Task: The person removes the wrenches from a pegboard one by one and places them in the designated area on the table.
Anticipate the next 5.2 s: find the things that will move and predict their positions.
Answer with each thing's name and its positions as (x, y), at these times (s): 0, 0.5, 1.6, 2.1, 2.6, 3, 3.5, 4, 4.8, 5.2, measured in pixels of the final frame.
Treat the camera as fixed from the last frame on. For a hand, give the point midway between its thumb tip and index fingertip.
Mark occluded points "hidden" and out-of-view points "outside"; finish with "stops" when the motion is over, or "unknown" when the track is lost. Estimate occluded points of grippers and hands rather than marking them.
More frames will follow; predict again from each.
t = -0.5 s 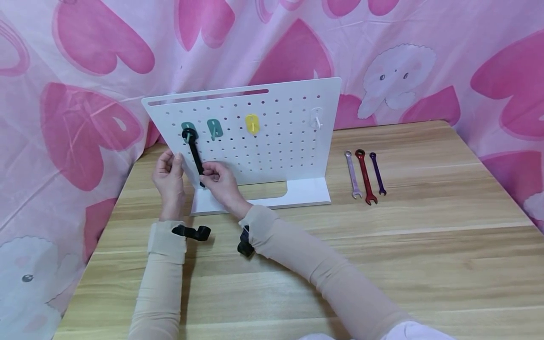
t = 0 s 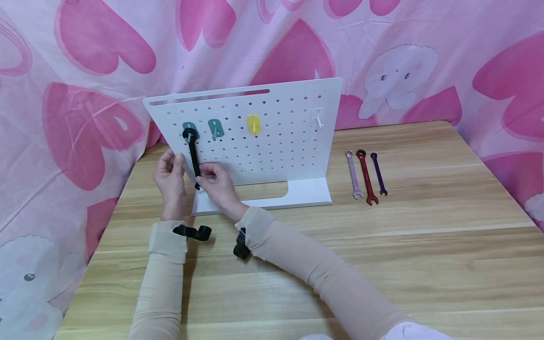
black combination wrench: (195, 160) (194, 160) (200, 163) (199, 165) (199, 167) (198, 168) (198, 170) (197, 172) (196, 176) (197, 178)
right hand: (197, 173) (197, 172) (202, 172) (201, 174) (200, 176) (199, 178) (199, 181) (198, 182) (197, 186) (198, 187)

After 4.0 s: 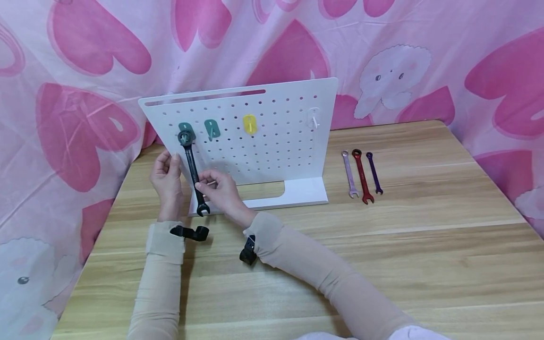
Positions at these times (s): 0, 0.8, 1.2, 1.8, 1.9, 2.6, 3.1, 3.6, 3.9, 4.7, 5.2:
black combination wrench: (194, 173) (193, 177) (194, 178) (194, 181) (194, 181) (191, 185) (188, 181) (194, 179) (198, 177) (216, 178) (226, 178)
right hand: (195, 183) (194, 187) (195, 187) (194, 192) (194, 192) (190, 193) (187, 190) (194, 189) (199, 188) (216, 189) (226, 189)

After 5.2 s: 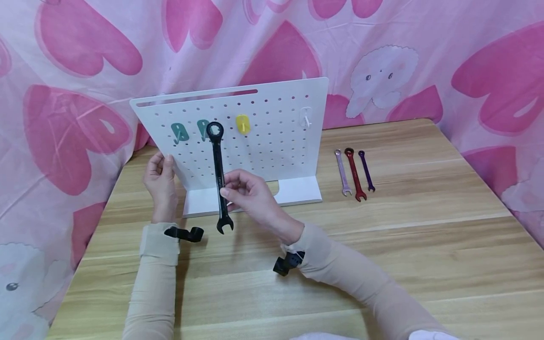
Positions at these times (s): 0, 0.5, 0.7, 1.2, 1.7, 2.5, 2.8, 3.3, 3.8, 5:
black combination wrench: (220, 178) (232, 174) (241, 172) (265, 166) (290, 161) (328, 159) (341, 158) (361, 160) (372, 162) (387, 175)
right hand: (220, 188) (232, 185) (242, 182) (265, 176) (291, 170) (329, 167) (343, 165) (362, 166) (374, 167) (390, 177)

